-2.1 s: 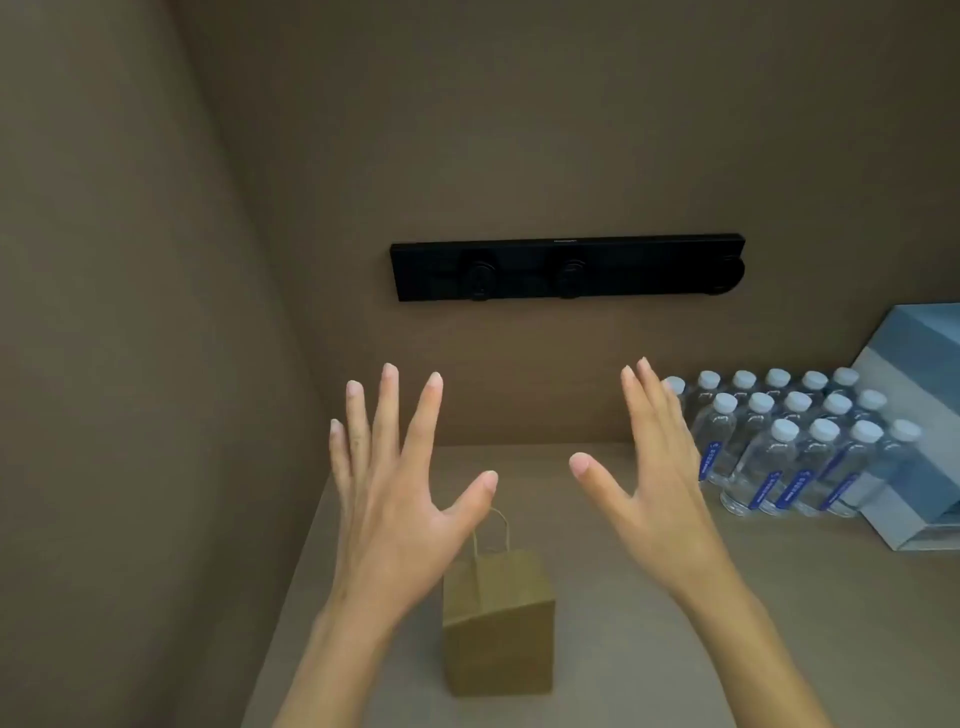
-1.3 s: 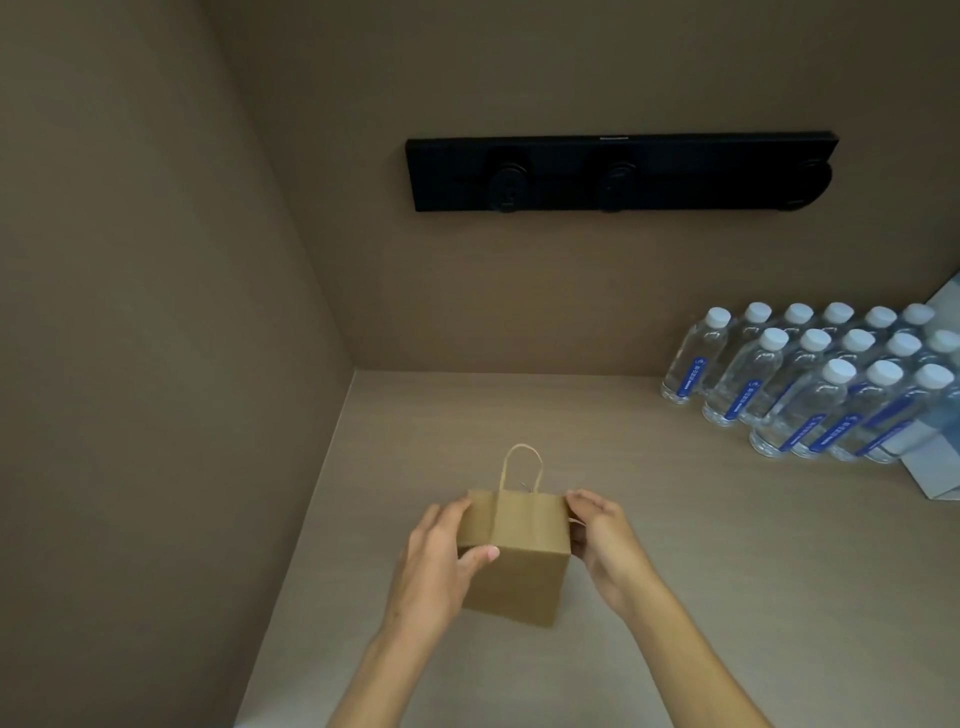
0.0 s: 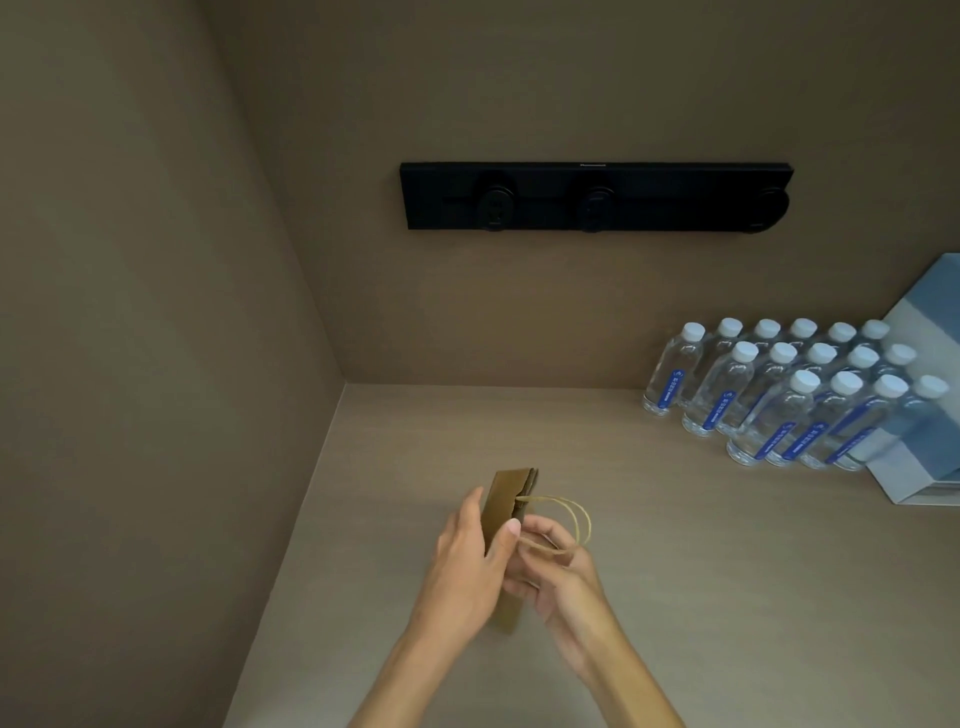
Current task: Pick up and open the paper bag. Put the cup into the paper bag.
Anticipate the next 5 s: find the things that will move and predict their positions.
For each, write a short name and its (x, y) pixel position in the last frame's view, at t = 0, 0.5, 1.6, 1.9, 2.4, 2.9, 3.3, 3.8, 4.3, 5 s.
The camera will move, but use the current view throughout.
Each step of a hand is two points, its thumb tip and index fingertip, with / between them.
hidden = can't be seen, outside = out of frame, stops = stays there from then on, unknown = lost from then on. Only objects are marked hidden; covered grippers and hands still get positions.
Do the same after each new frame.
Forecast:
brown paper bag: (510, 540) (513, 542) (503, 571) (509, 567) (506, 593) (514, 597) (539, 591) (552, 597) (557, 596) (549, 580)
blue and white paper cup: hidden hidden (504, 568) (504, 568) (504, 568) (504, 568) (516, 587) (525, 603) (546, 586) (523, 584)
left hand: (511, 519)/(479, 483) (522, 560)/(492, 490) (393, 544)/(413, 533) (463, 500)/(453, 476) (457, 560)/(476, 543) (455, 620)/(468, 526) (470, 627)/(472, 519) (492, 622)/(485, 519) (500, 622)/(497, 522) (505, 591)/(500, 515)
right hand: (514, 547)/(512, 525) (524, 538)/(506, 528) (569, 616)/(560, 503) (510, 647)/(537, 539) (555, 575)/(553, 571) (596, 610)/(593, 621) (532, 631)/(534, 637) (530, 610)/(534, 599) (518, 630)/(519, 630) (543, 577)/(548, 553)

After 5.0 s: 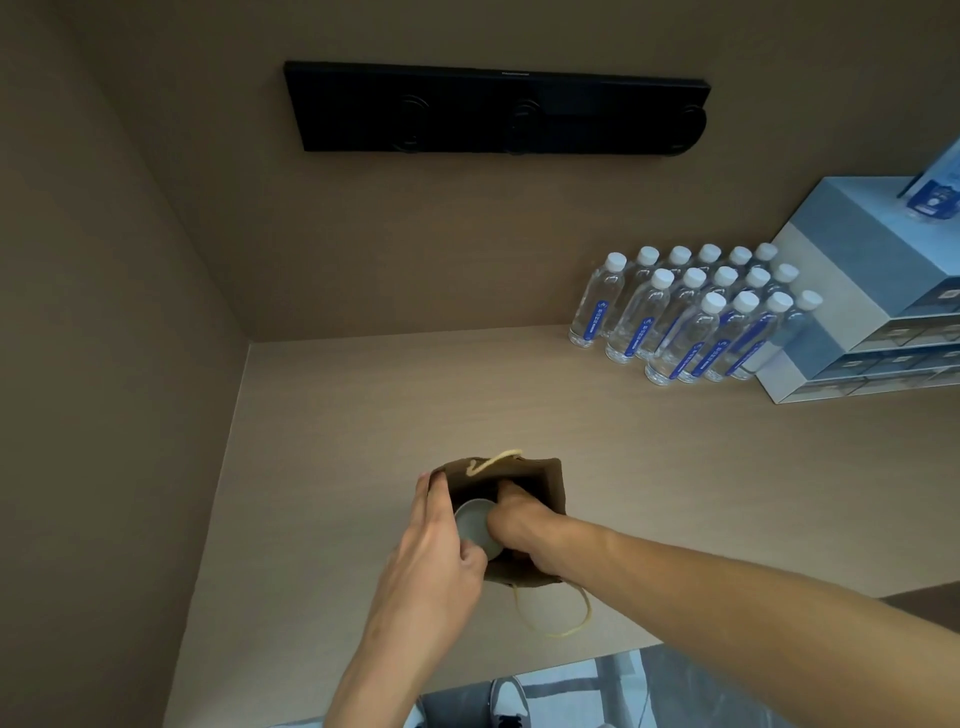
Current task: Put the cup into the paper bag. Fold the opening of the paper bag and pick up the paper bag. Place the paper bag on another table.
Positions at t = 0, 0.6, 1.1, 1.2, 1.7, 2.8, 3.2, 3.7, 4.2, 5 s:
brown paper bag: (506, 519) (512, 498) (517, 477) (513, 482) (515, 467) (501, 483) (489, 491) (479, 517) (482, 518) (546, 569)
blue and white paper cup: (478, 527) (493, 505) (485, 494) hidden hidden (472, 491) (472, 491) hidden hidden hidden
left hand: (463, 538)/(449, 463) (473, 517)/(469, 454) (472, 501)/(467, 440) (468, 496)/(465, 443) (463, 497)/(474, 431) (445, 486)/(471, 419) (482, 540)/(420, 420) (441, 494)/(460, 471) (460, 516)/(452, 478) (521, 537)/(513, 541)
right hand: (496, 516)/(498, 492) (550, 513)/(523, 444) (515, 512)/(504, 506) (511, 502)/(496, 494) (497, 494)/(490, 487) (563, 405)/(542, 409) (538, 528)/(543, 412) (524, 479)/(512, 470) (512, 504)/(509, 471) (601, 553)/(596, 558)

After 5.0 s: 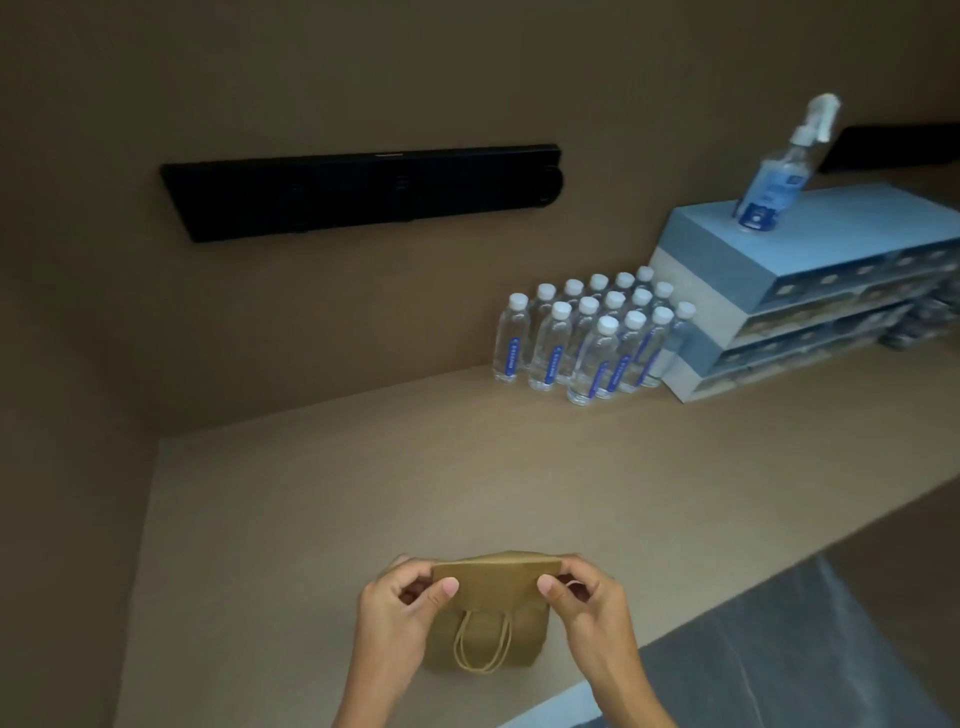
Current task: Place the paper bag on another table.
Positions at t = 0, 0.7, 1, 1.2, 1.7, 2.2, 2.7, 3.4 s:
brown paper bag: (489, 609) outside outside outside outside outside (959, 384) outside
left hand: (460, 583)/(452, 589) outside outside outside outside outside (937, 382)/(954, 374) (944, 376)/(942, 365)
right hand: (539, 580)/(535, 587) outside outside outside outside outside (958, 371)/outside outside/(957, 351)

